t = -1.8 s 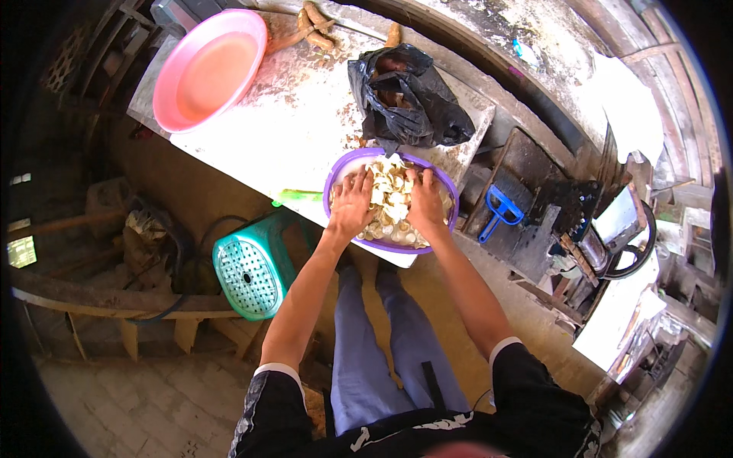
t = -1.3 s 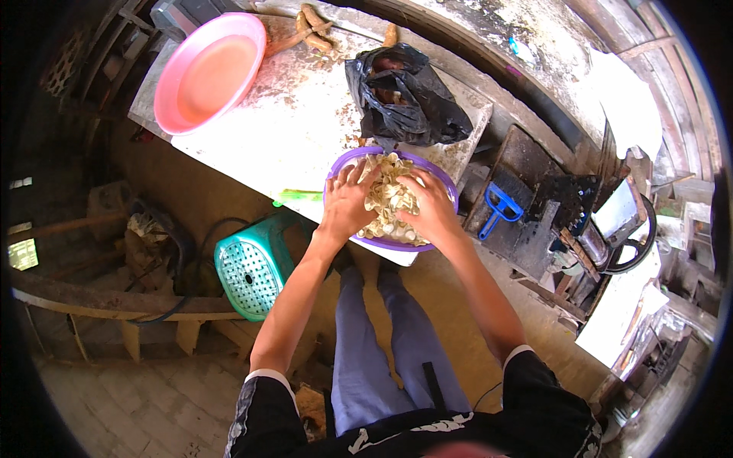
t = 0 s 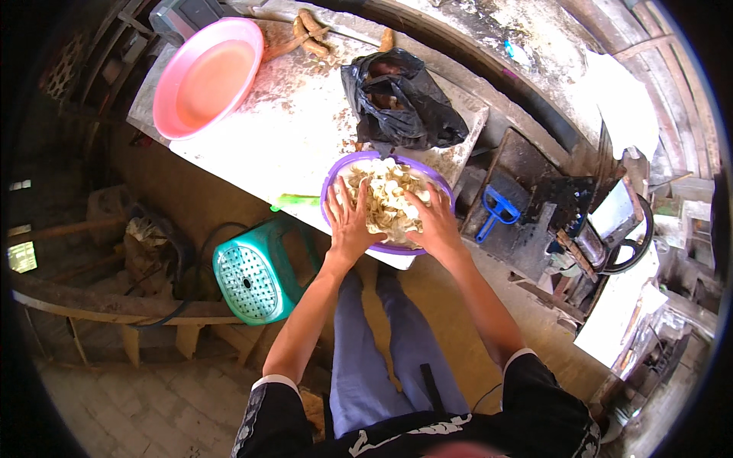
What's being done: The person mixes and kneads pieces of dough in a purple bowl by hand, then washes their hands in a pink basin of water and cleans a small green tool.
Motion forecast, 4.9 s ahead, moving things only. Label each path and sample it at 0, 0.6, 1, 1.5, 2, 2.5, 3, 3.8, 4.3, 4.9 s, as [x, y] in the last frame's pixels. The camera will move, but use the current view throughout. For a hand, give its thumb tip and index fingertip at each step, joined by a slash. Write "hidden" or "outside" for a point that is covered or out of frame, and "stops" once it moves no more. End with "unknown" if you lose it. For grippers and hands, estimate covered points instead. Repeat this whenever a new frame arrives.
pile of pale food slices: [388, 199] [383, 190] [371, 200] [373, 199] [367, 199] [367, 205] [367, 209] [363, 209] [369, 216] [378, 205]
left hand: [384, 239]/[366, 183] [385, 226]/[358, 177] [369, 230]/[354, 187] [390, 214]/[354, 177] [369, 215]/[361, 181] [360, 252]/[370, 184] [353, 229]/[369, 193] [363, 223]/[371, 184] [363, 227]/[368, 186] [371, 221]/[378, 176]
right hand: [408, 239]/[407, 194] [389, 224]/[411, 187] [388, 225]/[404, 198] [379, 226]/[407, 189] [387, 224]/[393, 198] [391, 237]/[368, 180] [395, 228]/[390, 202] [392, 222]/[389, 189] [402, 222]/[401, 192] [402, 226]/[397, 188]

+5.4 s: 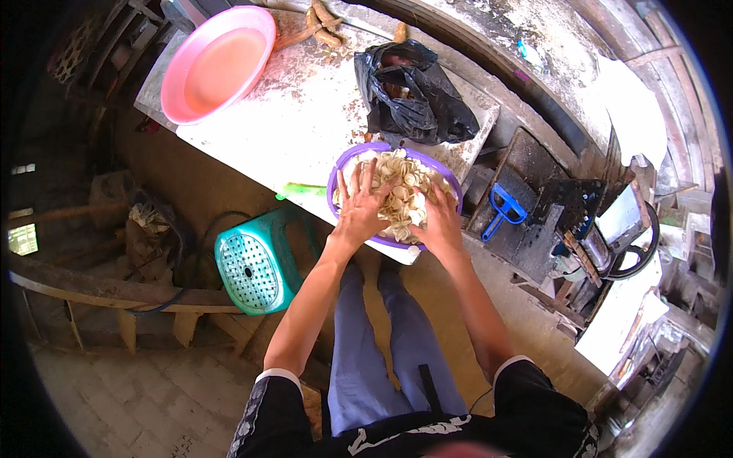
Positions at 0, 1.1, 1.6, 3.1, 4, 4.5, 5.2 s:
left hand: [386, 224]/[396, 183] [389, 226]/[389, 200] [417, 274]/[414, 263] [382, 353]/[379, 338] [89, 202]/[104, 200] [41, 146]/[62, 146] [109, 47]/[113, 47]
right hand: [413, 226]/[415, 194] [417, 235]/[423, 208] [429, 291]/[434, 249] [488, 344]/[497, 331] [321, 322]/[353, 288] [167, 146]/[191, 102] [109, 45]/[117, 37]

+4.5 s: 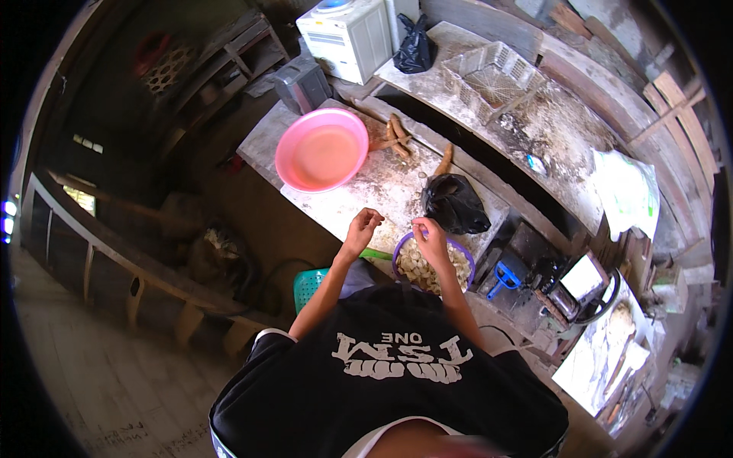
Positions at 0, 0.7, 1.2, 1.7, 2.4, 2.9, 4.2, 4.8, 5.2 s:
green utility knife: [376, 254] [376, 254] [376, 254] [376, 254] [376, 254] [376, 254] [376, 254] [364, 205] [303, 126]
left hand: [378, 218]/[379, 220] [289, 134]/[290, 134] [297, 131]/[298, 134] [304, 125]/[305, 129] [304, 128]/[303, 130] [303, 130]/[302, 131] [363, 226]/[367, 216] [328, 189]/[328, 184] [234, 108]/[238, 105]
right hand: [413, 232]/[415, 227] [301, 140]/[304, 136] [298, 127]/[300, 132] [305, 130]/[307, 130] [308, 128]/[310, 129] [309, 127]/[310, 125] [382, 198]/[384, 192] [345, 180]/[348, 174] [237, 108]/[237, 115]

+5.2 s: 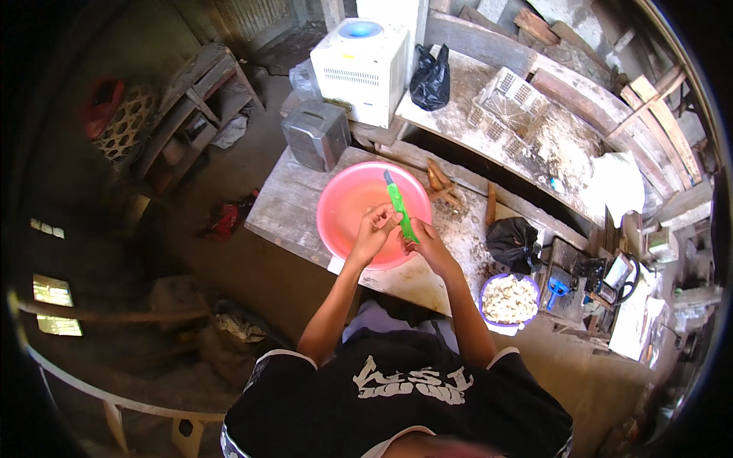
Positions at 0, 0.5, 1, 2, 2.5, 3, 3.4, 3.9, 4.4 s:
green utility knife: [399, 206] [421, 218] [394, 209] [377, 223] [395, 217] [382, 224] [393, 219] [387, 227] [397, 219]
left hand: [402, 224]/[400, 215] [453, 226]/[446, 215] [397, 201]/[398, 197] [348, 188]/[349, 190] [343, 185]/[345, 189] [358, 186]/[358, 191] [342, 193]/[342, 194] [362, 191]/[361, 197] [343, 185]/[345, 191]
right hand: [416, 226]/[403, 231] [473, 243]/[461, 240] [411, 213]/[413, 223] [361, 194]/[365, 193] [380, 190]/[385, 189] [370, 196]/[376, 197] [382, 193]/[389, 193] [375, 202]/[381, 202] [382, 194]/[386, 196]

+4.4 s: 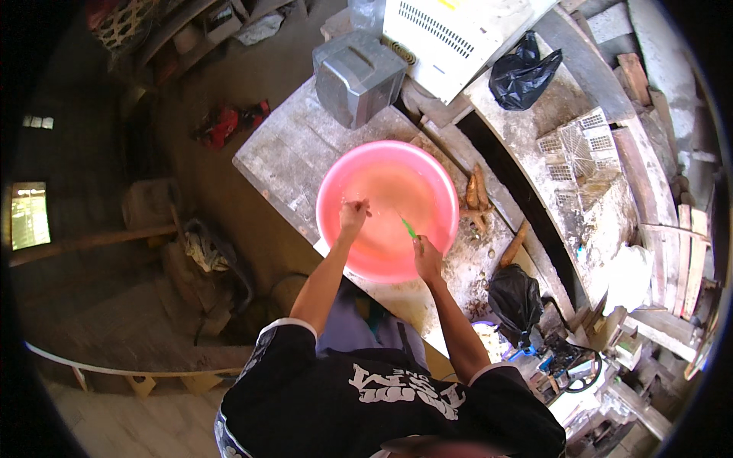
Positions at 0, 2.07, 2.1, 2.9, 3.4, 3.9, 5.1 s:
green utility knife: [409, 229] [587, 440] [588, 437] outside outside outside [591, 432]
left hand: [365, 204]/[365, 210] [586, 443]/[595, 432] [589, 439]/[598, 428] outside outside outside [592, 434]/[591, 432]
right hand: [414, 246]/[416, 247] [573, 448]/[581, 440] [574, 446]/[582, 437] outside outside outside [587, 435]/[586, 435]

